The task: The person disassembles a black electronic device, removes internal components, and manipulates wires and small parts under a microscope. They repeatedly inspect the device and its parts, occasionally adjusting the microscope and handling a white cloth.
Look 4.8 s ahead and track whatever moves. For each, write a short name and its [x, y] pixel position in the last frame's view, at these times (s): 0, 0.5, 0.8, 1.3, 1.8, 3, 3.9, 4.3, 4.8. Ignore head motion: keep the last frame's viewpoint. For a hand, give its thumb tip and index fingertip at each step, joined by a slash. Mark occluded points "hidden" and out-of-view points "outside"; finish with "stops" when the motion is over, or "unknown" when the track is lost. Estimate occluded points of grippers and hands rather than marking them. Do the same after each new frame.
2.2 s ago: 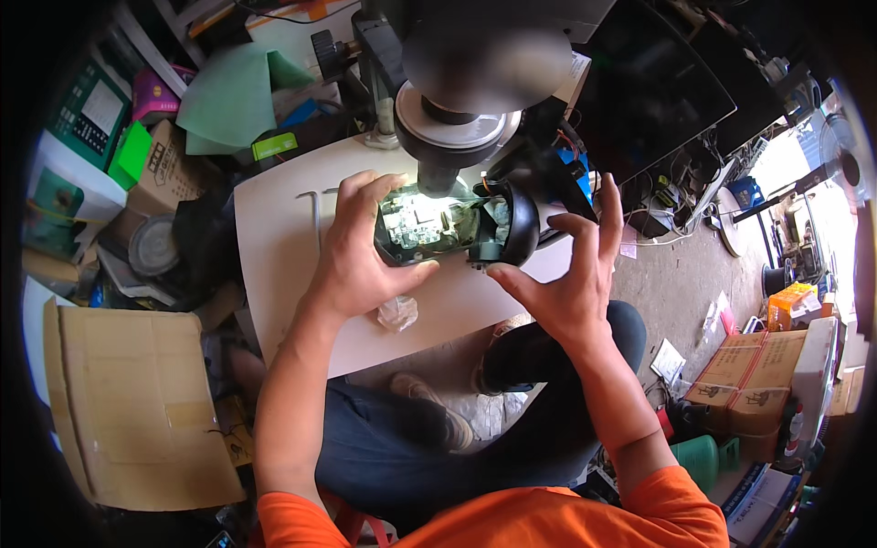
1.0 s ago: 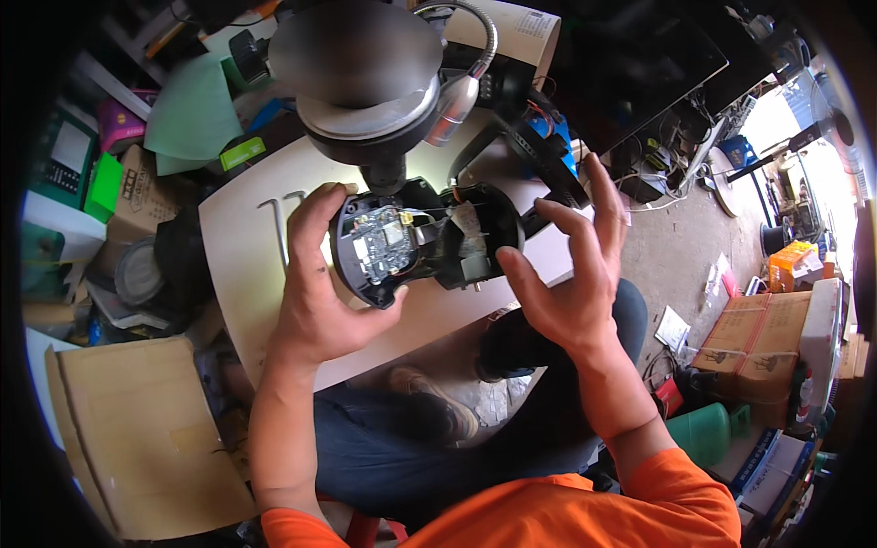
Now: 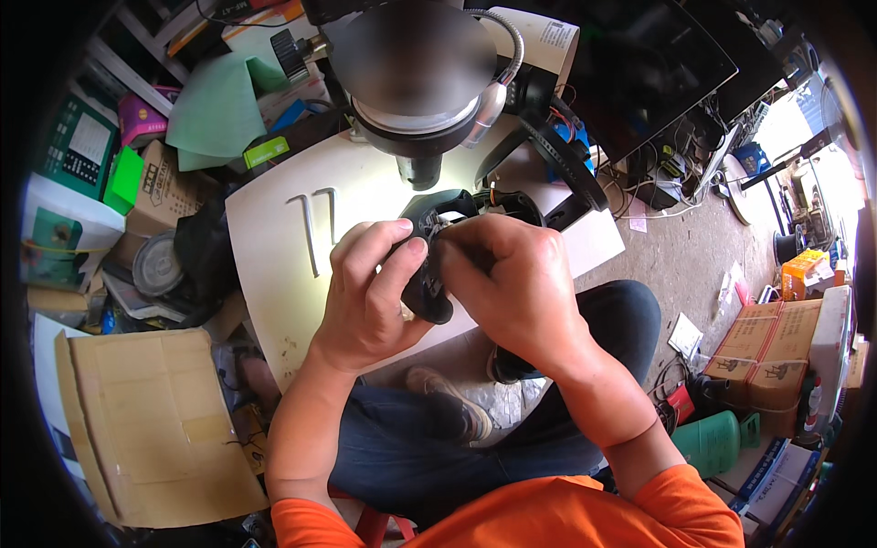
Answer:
black housing half with circuit board: [428, 260] [425, 267] [424, 273] [411, 244] [402, 231] stops
black housing half with motor and mounting base: [510, 208] [510, 208] [510, 208] [510, 208] [510, 208] [510, 208] [510, 208] [510, 208] [510, 229]
left hand: [434, 280]/[424, 243] [432, 281]/[432, 247] [427, 282]/[433, 238] [418, 279]/[378, 202] [407, 271]/[352, 179] [417, 267]/[358, 176] stops
right hand: [448, 254]/[455, 250] [452, 253]/[468, 251] [447, 250]/[471, 248] [502, 263]/[508, 254] [548, 276]/[551, 267] [554, 276]/[558, 269] [589, 285]/[591, 279] [532, 287]/[559, 238] [511, 288]/[528, 264]

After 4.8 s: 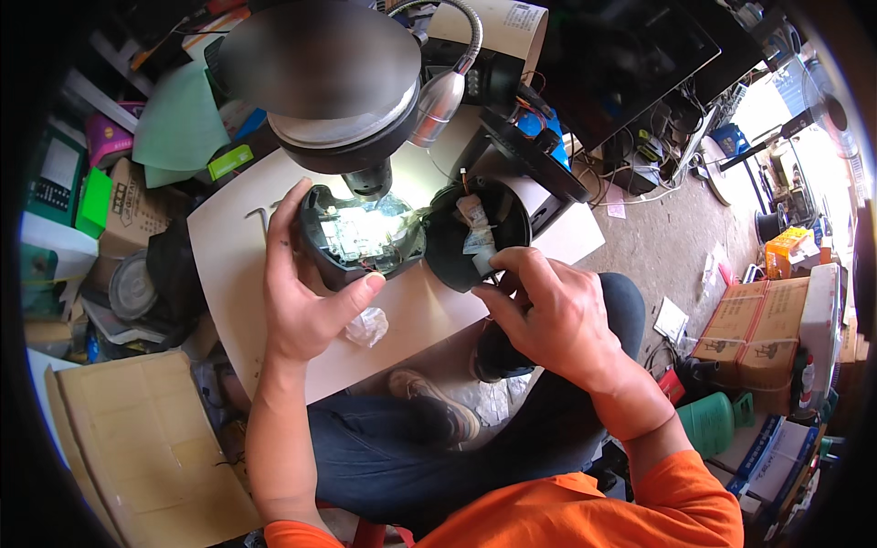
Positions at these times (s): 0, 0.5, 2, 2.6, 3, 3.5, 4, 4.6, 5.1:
black housing half with circuit board: [362, 234] [371, 234] [384, 212] [370, 212] [373, 209] [376, 207] [382, 202] stops
black housing half with motor and mounting base: [477, 233] [486, 219] [482, 215] [472, 216] [469, 216] [467, 217] [460, 209] stops
left hand: [375, 281]/[313, 178] [375, 274]/[324, 184] [389, 260]/[334, 181] [380, 251]/[325, 178] [384, 252]/[328, 177] [390, 249]/[333, 185] [393, 245]/[337, 177] [393, 236]/[337, 174] [392, 234]/[335, 173]
right hand: [484, 293]/[501, 266] [507, 278]/[506, 248] [542, 209]/[574, 154] [534, 211]/[565, 158] [533, 211]/[565, 158] [529, 213]/[557, 159] [519, 209]/[553, 160] stops

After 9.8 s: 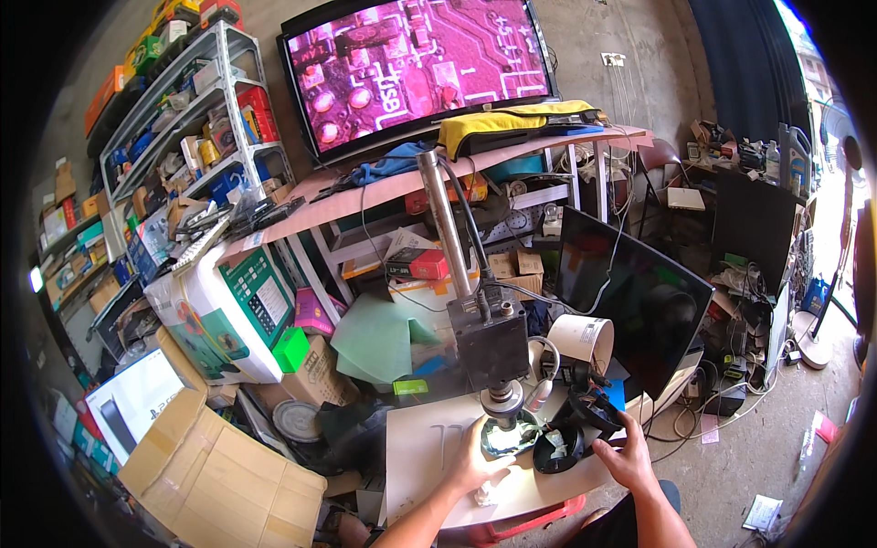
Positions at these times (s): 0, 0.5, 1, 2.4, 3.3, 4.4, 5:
left hand: [513, 461]/[487, 416] [509, 456]/[483, 415] [507, 459]/[482, 414] [510, 430]/[504, 400] [505, 431]/[510, 408] stops

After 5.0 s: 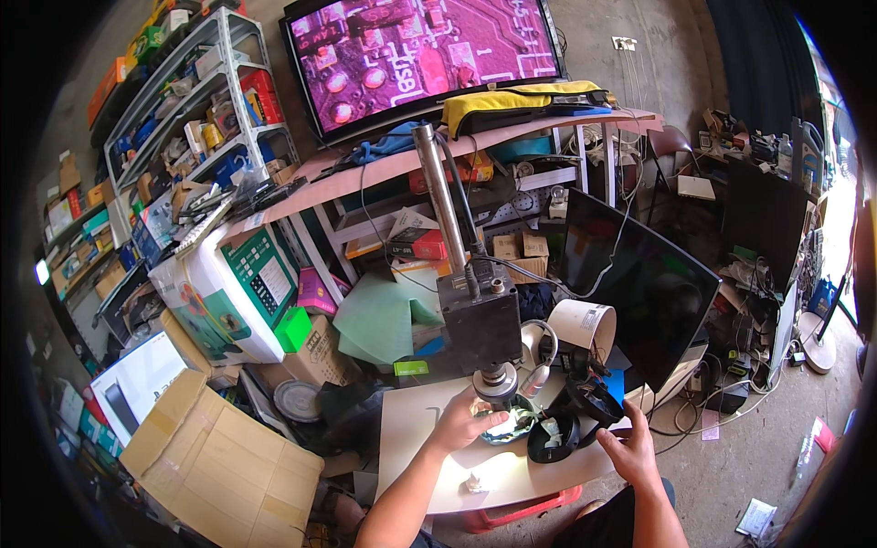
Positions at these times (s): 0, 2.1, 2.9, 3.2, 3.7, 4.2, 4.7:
left hand: [505, 416]/[505, 394] [505, 420]/[506, 390] [499, 427]/[494, 392] [487, 461]/[475, 397] [507, 454]/[485, 399] stops

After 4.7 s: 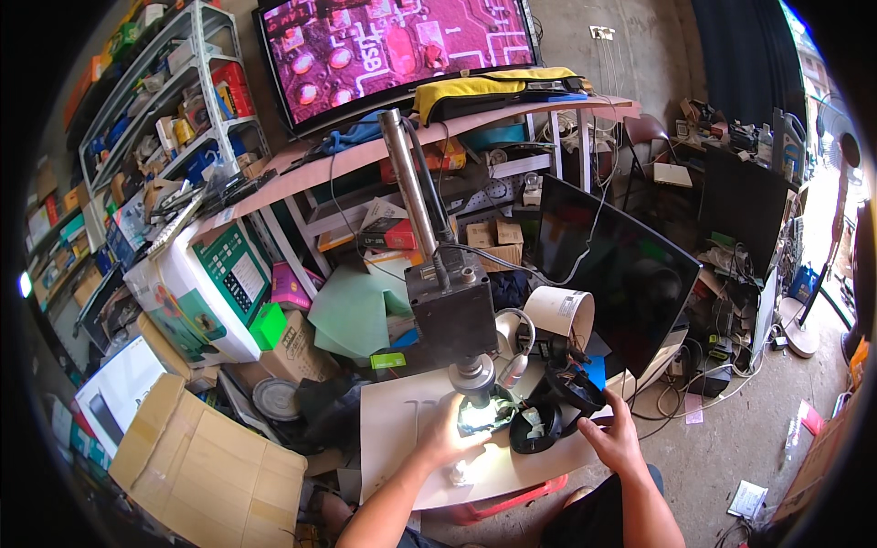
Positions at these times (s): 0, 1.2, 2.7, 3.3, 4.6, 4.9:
left hand: [487, 438]/[466, 390] [486, 439]/[468, 389] [486, 461]/[477, 420] [484, 457]/[488, 436] [514, 451]/[532, 419] [514, 449]/[528, 413]

